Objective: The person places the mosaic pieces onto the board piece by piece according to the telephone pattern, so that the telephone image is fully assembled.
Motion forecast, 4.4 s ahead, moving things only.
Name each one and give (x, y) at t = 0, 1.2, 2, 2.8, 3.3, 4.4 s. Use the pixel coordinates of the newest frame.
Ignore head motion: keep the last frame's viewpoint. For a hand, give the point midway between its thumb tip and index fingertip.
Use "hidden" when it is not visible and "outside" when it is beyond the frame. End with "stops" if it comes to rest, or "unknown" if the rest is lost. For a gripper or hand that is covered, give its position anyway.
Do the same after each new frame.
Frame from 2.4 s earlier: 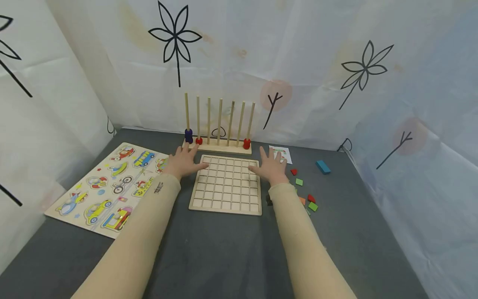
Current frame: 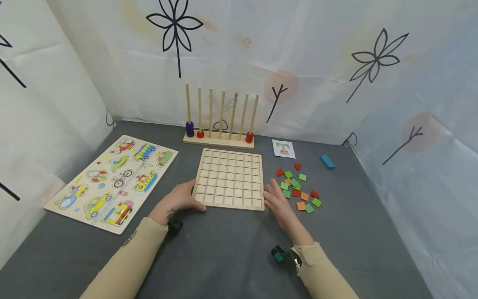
lime green square tile: (316, 203) (316, 203) (316, 202) (310, 186) (263, 165) (246, 169)
right hand: (267, 186) (284, 183) (318, 203) (307, 190) (261, 165) (246, 168)

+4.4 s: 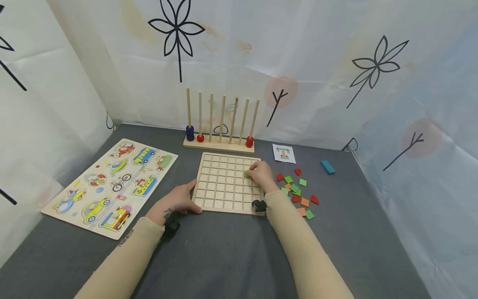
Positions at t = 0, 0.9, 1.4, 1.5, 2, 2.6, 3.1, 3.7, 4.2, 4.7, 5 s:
red trapezoid tile: (298, 172) (298, 172) hidden hidden hidden (256, 156) (249, 162) (248, 166) stops
right hand: (246, 172) (258, 166) (297, 169) (298, 170) (296, 169) (255, 157) (247, 161) (245, 165) (245, 165) (247, 167) (252, 159)

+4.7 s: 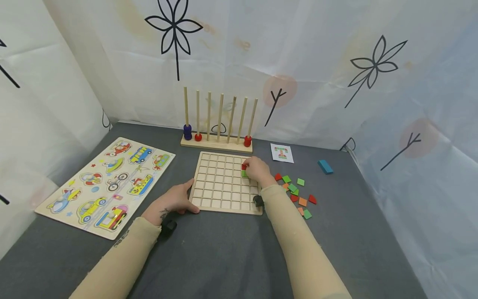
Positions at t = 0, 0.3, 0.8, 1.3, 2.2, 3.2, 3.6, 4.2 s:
green square tile: (301, 181) (301, 181) (301, 181) (301, 181) (283, 159) (239, 164) stops
right hand: (245, 166) (250, 159) (291, 166) (302, 182) (282, 161) (238, 164) (237, 164) (241, 158)

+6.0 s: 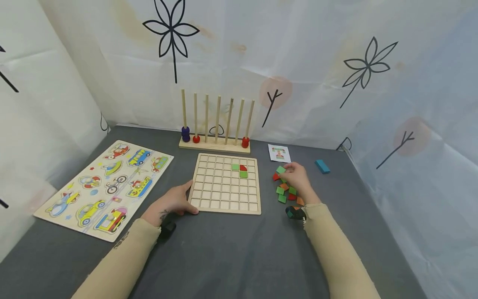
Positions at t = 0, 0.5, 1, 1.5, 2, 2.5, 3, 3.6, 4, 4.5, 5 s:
green square tile: (281, 170) (244, 160) (230, 164) (226, 166) stops
green square tile: (282, 199) (282, 199) (282, 199) (282, 199) (282, 199) (282, 199) (282, 199) (283, 198) (280, 191) (243, 167) (226, 162)
right hand: (280, 174) (243, 160) (228, 163) (225, 164) (226, 162) (257, 156) (284, 190) (283, 201) (280, 194) (244, 168) (224, 161)

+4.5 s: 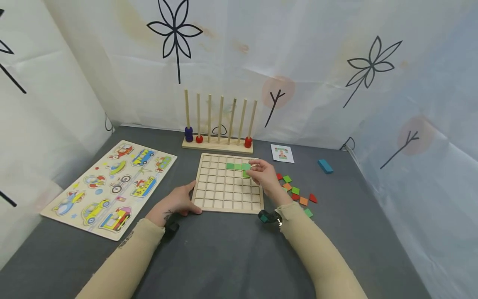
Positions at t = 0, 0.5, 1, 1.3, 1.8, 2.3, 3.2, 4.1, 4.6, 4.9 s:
green square tile: (246, 167) (228, 161) (223, 163) stops
red trapezoid tile: (279, 176) (279, 176) (279, 176) (279, 176) (279, 176) (279, 178) (262, 160) (215, 162) stops
right hand: (246, 168) (226, 161) (221, 163) (220, 165) (239, 159) (278, 175) (261, 162) (212, 162) stops

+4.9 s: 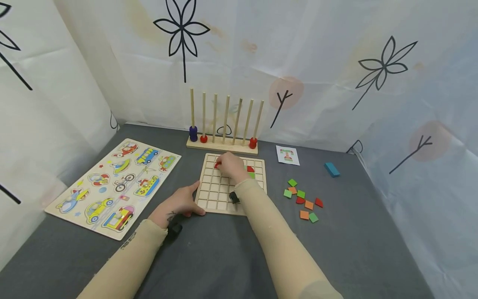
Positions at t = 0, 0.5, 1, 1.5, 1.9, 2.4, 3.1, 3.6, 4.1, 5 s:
lime green square tile: (288, 194) (288, 194) (288, 194) (288, 194) (288, 194) (288, 193) (265, 172) (231, 167) (220, 170) (217, 172)
right hand: (214, 165) (216, 164) (217, 165) (244, 158) (290, 172) (287, 196) (263, 173) (228, 167) (218, 169) (218, 168)

